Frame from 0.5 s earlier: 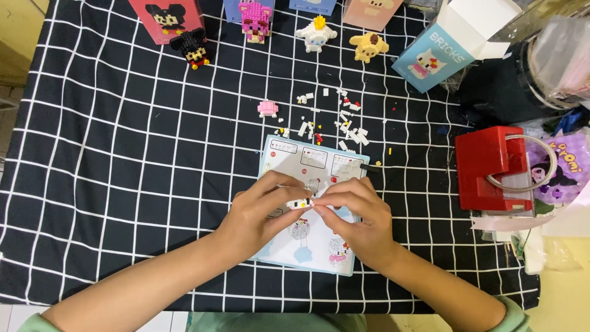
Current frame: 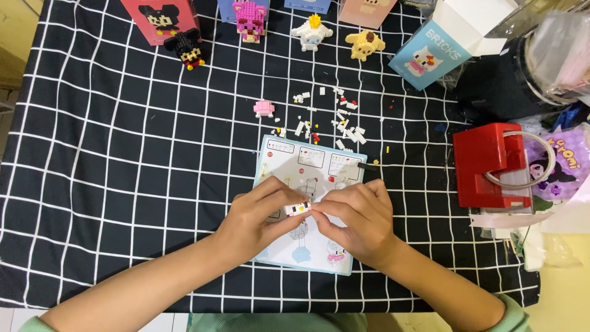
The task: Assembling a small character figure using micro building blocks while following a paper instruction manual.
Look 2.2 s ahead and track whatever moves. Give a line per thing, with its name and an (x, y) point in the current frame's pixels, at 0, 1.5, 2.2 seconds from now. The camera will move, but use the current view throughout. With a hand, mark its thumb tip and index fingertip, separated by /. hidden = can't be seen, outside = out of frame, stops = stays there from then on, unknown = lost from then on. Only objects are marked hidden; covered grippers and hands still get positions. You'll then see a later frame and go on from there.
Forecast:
left hand: (305, 212)/(308, 202) (308, 224)/(308, 210) (308, 228)/(307, 195)
right hand: (317, 204)/(314, 205) (315, 213)/(312, 215) (319, 214)/(319, 220)

